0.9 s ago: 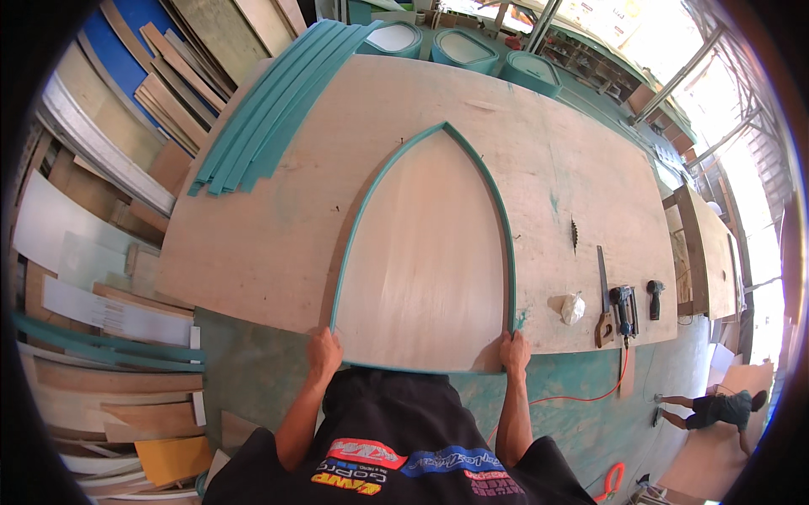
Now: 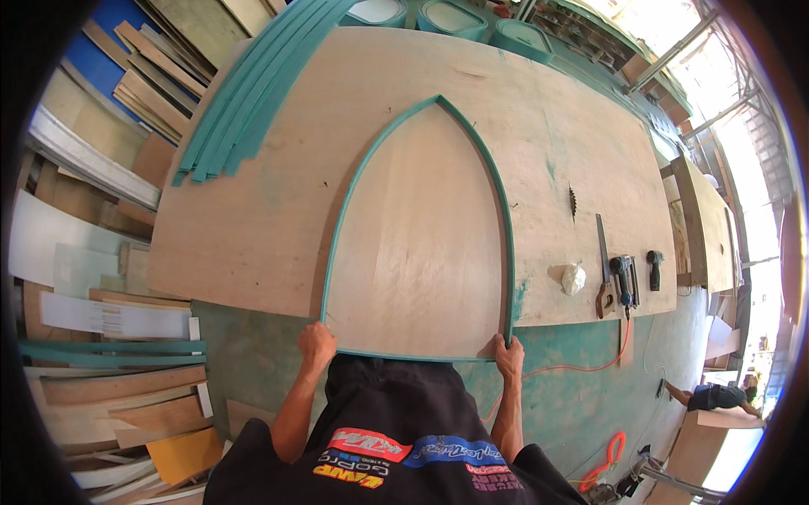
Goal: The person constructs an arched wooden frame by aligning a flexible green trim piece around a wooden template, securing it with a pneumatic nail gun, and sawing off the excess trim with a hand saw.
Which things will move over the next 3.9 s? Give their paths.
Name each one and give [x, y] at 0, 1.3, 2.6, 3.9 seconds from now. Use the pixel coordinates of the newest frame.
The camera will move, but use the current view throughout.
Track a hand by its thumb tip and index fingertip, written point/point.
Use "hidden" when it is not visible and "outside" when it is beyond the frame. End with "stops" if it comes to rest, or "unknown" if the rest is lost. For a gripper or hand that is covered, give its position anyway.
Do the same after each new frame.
arched wooden panel with green trim frame: [421, 242] [398, 277] [421, 379] [383, 272]
left hand: [331, 331]/[324, 334] [278, 322]/[270, 322] [317, 312]/[310, 306] [274, 243]/[265, 229]
right hand: [502, 335]/[506, 342] [441, 393]/[445, 393] [377, 460]/[372, 458] [341, 353]/[339, 358]

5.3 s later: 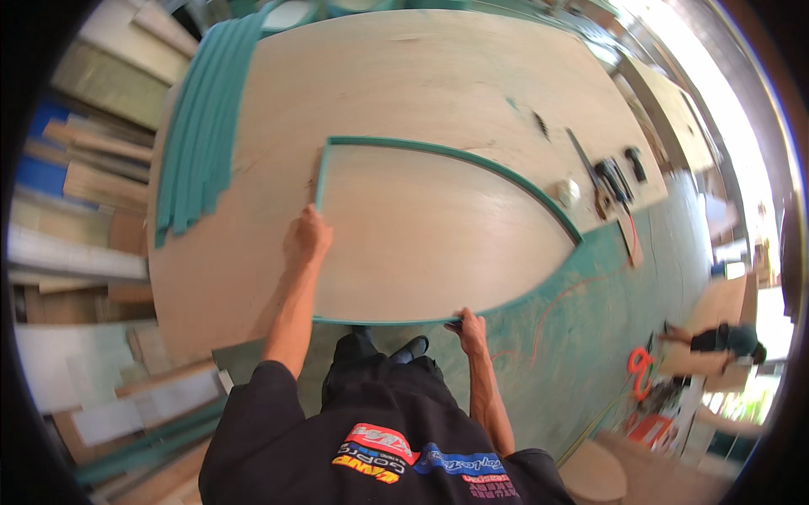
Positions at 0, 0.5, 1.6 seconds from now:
arched wooden panel with green trim frame: [426, 234] [418, 217] [419, 192]
left hand: [322, 221]/[312, 213] [298, 216]/[289, 218] [302, 200]/[294, 207]
right hand: [463, 309]/[454, 314] [442, 284]/[438, 307] [481, 257]/[475, 273]

